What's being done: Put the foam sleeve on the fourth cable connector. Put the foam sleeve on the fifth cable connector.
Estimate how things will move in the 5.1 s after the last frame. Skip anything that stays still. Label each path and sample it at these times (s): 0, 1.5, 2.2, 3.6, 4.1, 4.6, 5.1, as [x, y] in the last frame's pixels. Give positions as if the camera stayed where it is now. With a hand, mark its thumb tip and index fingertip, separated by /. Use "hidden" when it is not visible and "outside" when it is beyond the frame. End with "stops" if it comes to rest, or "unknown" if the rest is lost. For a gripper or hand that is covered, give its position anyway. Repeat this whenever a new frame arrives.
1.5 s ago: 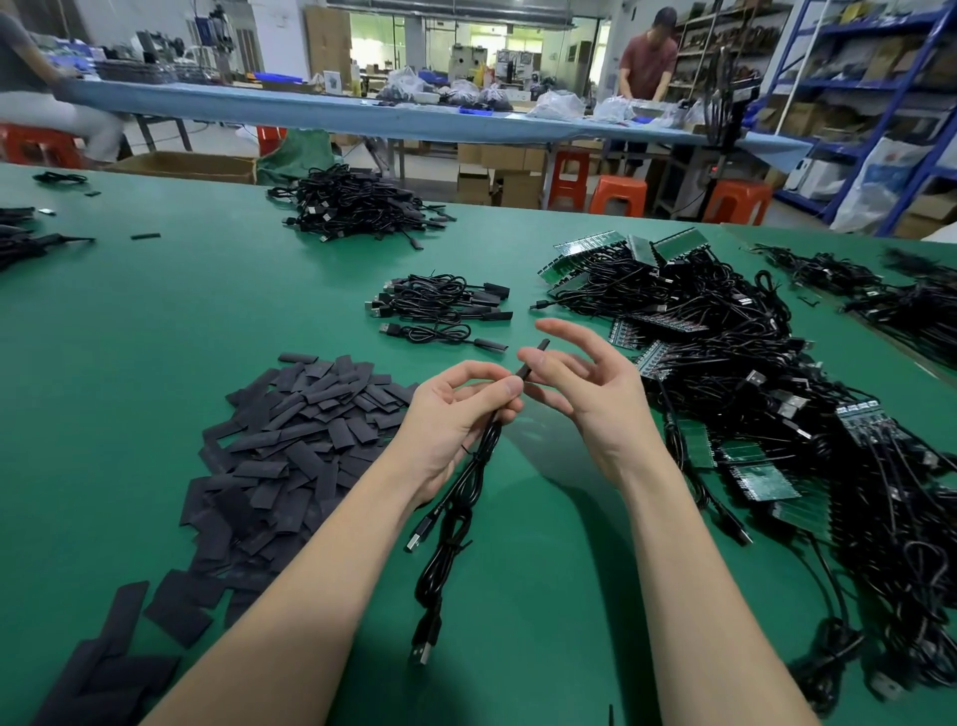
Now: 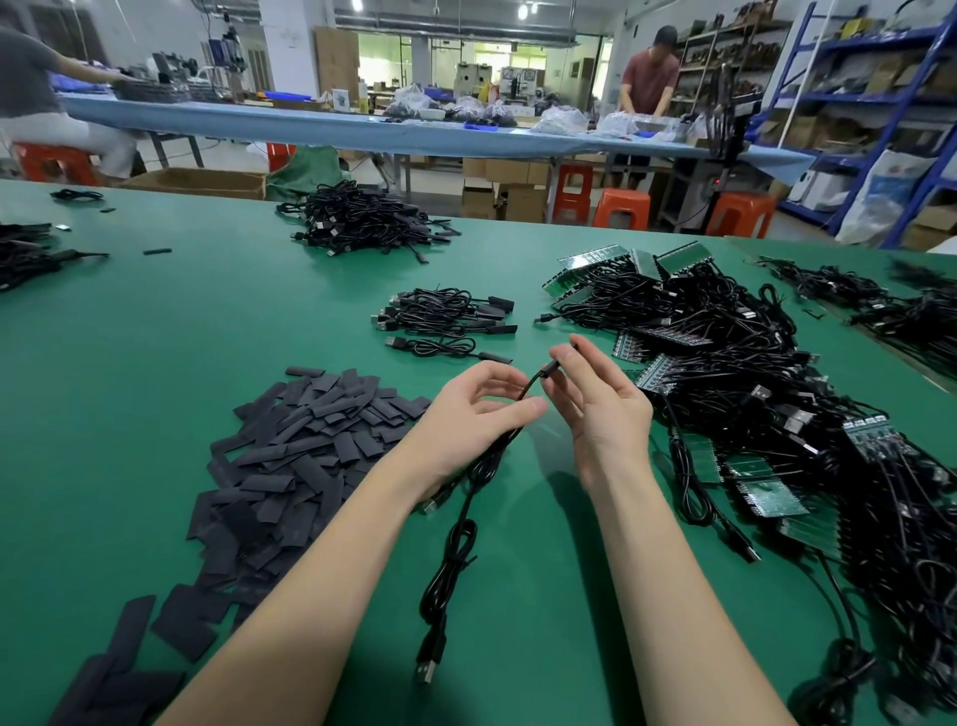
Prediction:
black coiled USB cable: [483, 466] [475, 314] hidden hidden hidden hidden hidden
black coiled USB cable: [447, 573] [447, 573] [447, 573] [488, 522] [486, 521] [485, 519] [479, 514]
dark foam sleeve: hidden hidden hidden hidden hidden [471, 313] [571, 353]
left hand: [541, 403]/[528, 385] [439, 302]/[448, 305] [485, 314]/[476, 303] [513, 421]/[516, 416] unknown
right hand: [555, 354]/[567, 342] [558, 369]/[535, 377] [547, 370]/[521, 380] [463, 345]/[456, 346] [422, 394]/[420, 392] [454, 327]/[451, 322] [558, 350]/[558, 345]

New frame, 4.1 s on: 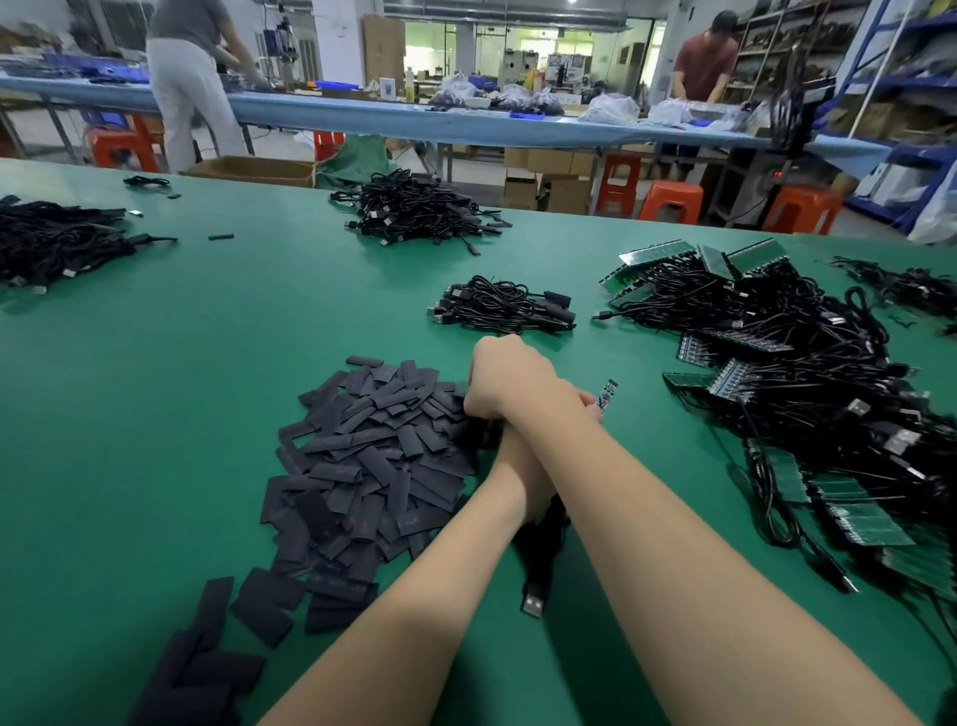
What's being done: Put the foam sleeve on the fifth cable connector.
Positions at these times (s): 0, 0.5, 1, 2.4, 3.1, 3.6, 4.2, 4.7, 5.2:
black coiled USB cable: [548, 524] [546, 523] [544, 517] [513, 524] [483, 497] [497, 486] [500, 489] [505, 488] [508, 494]
dark foam sleeve: hidden [544, 309] [653, 356] [636, 380] [601, 368] [609, 361] [601, 367] stops
right hand: [485, 390]/[484, 388] [524, 323]/[523, 318] [639, 352]/[638, 346] [623, 390]/[620, 373] [584, 385]/[582, 363] [600, 369]/[594, 360] [594, 378]/[578, 369] [586, 372]/[576, 366] [597, 371]/[582, 358]

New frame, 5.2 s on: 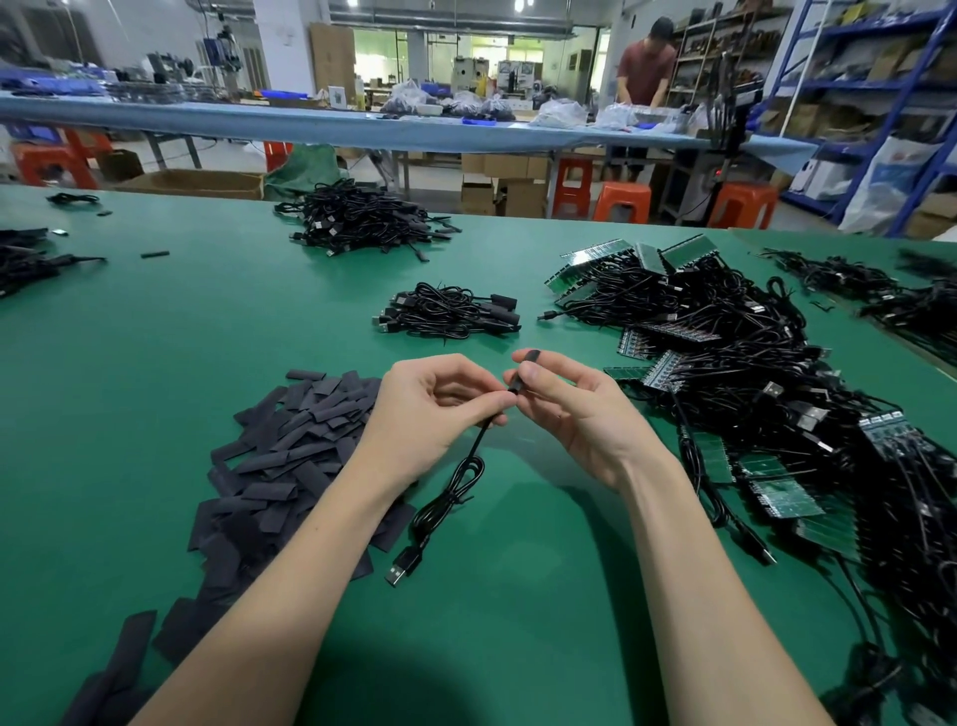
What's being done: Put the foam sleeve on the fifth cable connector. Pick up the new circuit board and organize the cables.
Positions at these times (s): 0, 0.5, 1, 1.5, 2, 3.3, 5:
black coiled USB cable: [446, 498] [444, 497] [448, 497] [449, 497] [448, 493] [484, 302] hidden
dark foam sleeve: [525, 370] [523, 371] [524, 374] [522, 374] [518, 371] [528, 292] hidden
left hand: [511, 401]/[501, 395] [515, 400]/[504, 395] [515, 399]/[505, 393] [516, 401]/[505, 394] [514, 392]/[502, 387] [453, 298]/[470, 294] unknown
right hand: [524, 372]/[513, 359] [519, 374]/[506, 375] [525, 365]/[519, 342] [525, 359]/[517, 335] [520, 359]/[515, 338] [542, 361]/[520, 376] unknown

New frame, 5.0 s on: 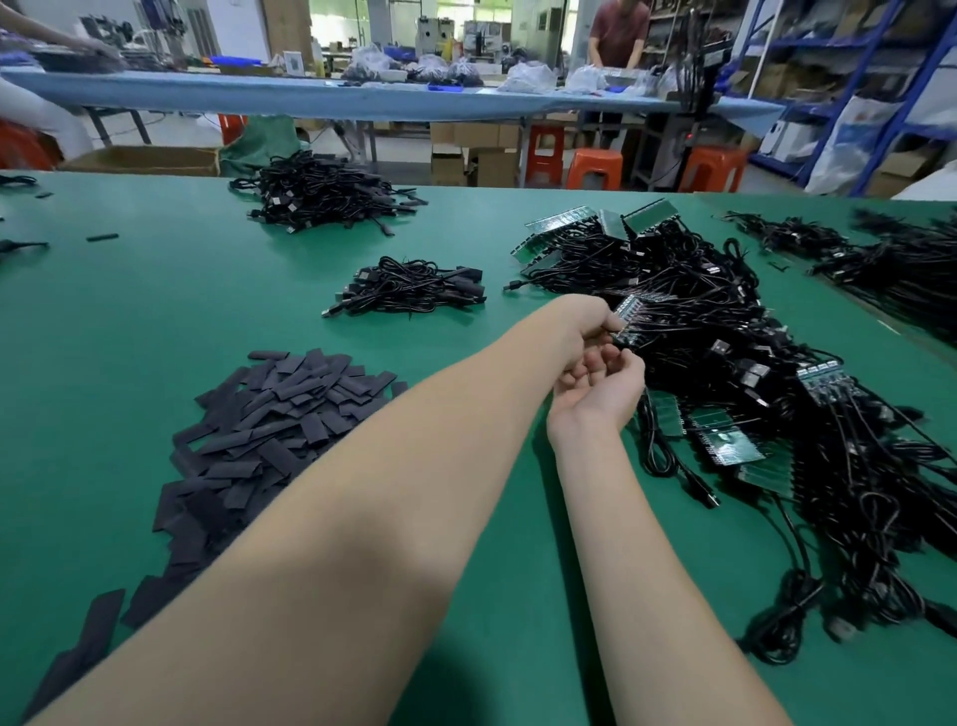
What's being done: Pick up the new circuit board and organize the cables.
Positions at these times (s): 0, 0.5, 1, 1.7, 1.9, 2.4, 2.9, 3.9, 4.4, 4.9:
circuit board strip with black cables: hidden hidden [549, 315] [445, 312] [437, 334] [446, 353] [452, 355] [453, 386] [468, 393] [481, 432]
black coiled USB cable: hidden hidden hidden hidden hidden hidden hidden [514, 422] [521, 406] [564, 373]

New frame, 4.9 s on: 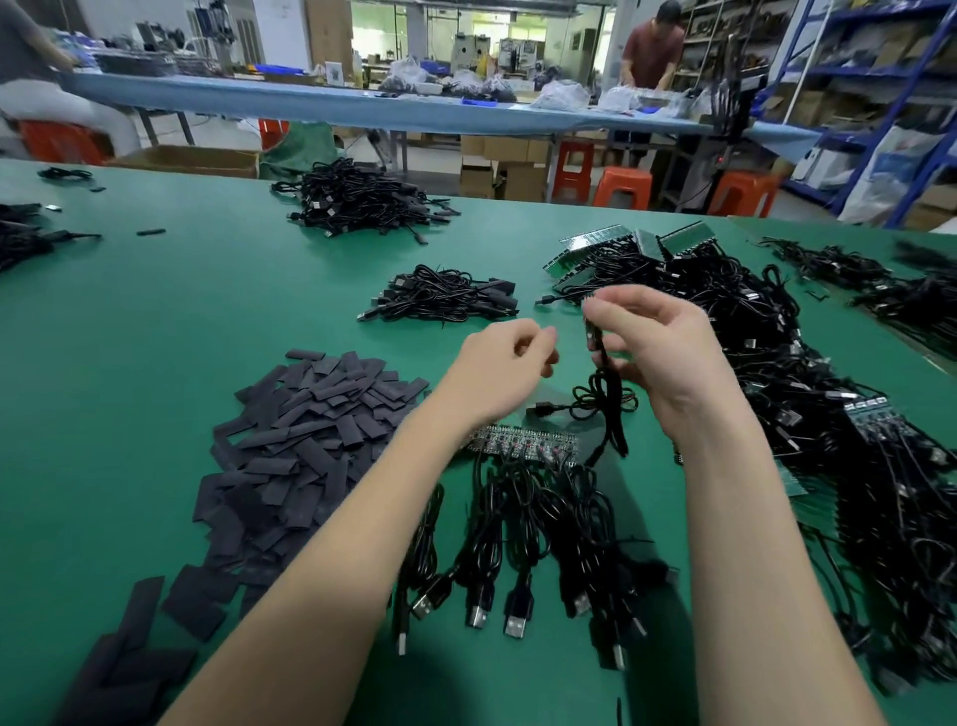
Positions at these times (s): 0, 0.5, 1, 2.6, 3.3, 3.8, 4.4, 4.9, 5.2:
black coiled USB cable: [604, 392] [545, 402] [522, 407] [527, 423] [495, 443] [494, 444] [489, 453] stops
dark foam sleeve: hidden hidden hidden hidden [554, 336] [549, 336] [539, 364] [543, 352] [539, 364]
left hand: [554, 325]/[555, 364] [503, 314]/[531, 353] [511, 368]/[511, 366] [512, 387]/[519, 374] [509, 361]/[515, 375] [513, 365]/[518, 379] [509, 389]/[503, 400] [515, 380]/[509, 394] [517, 386]/[516, 398]
right hand: [580, 307]/[587, 304] [547, 325]/[553, 324] [537, 376]/[537, 384] [430, 328]/[430, 325] [543, 342]/[546, 330] [539, 341]/[546, 331] [541, 371]/[537, 354] [542, 364]/[540, 343] [539, 378]/[535, 356]

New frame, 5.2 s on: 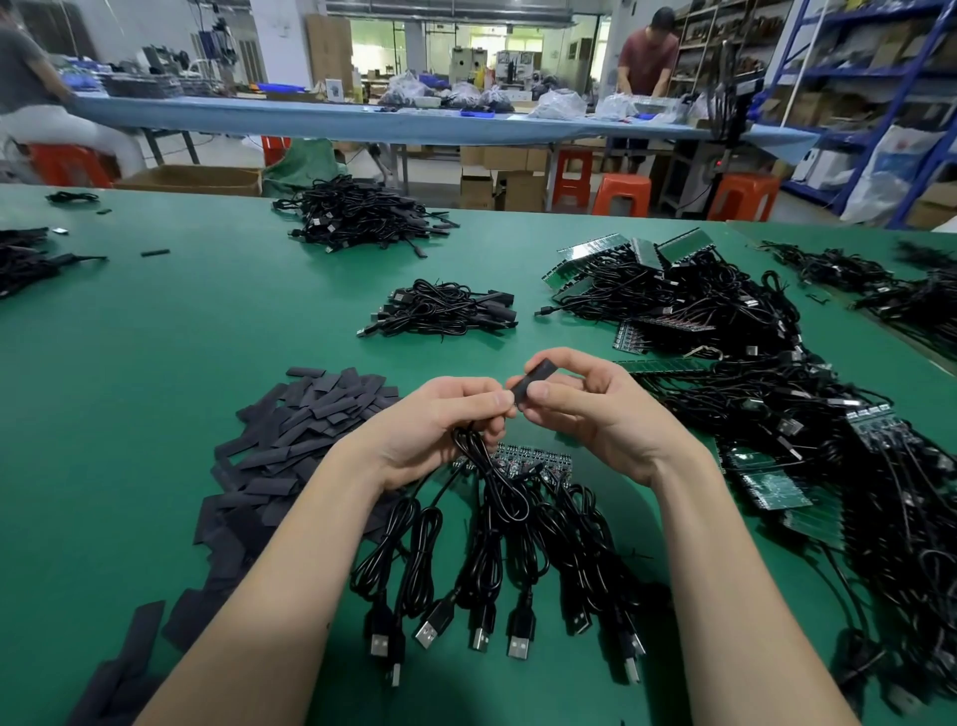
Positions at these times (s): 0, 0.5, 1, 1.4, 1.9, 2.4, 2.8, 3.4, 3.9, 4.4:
black coiled USB cable: [490, 473] [493, 439] [492, 443] [488, 440] [493, 434] [491, 435] [484, 429] stops
dark foam sleeve: [534, 380] [570, 350] [563, 358] [552, 361] [541, 348] [549, 360] [532, 344] [521, 349] stops
left hand: [513, 401]/[512, 414] [526, 386]/[525, 369] [535, 384]/[538, 376] [531, 384]/[532, 371] [526, 379]/[522, 360] [529, 383]/[530, 375] [516, 371]/[511, 364] stops
right hand: [534, 393]/[529, 371] [566, 351]/[561, 337] [562, 361]/[552, 352] [546, 366]/[540, 358] [541, 354]/[537, 330] [548, 363]/[544, 354] [531, 349]/[531, 321] [530, 335]/[525, 314] [525, 335]/[523, 314] [527, 337]/[527, 324]

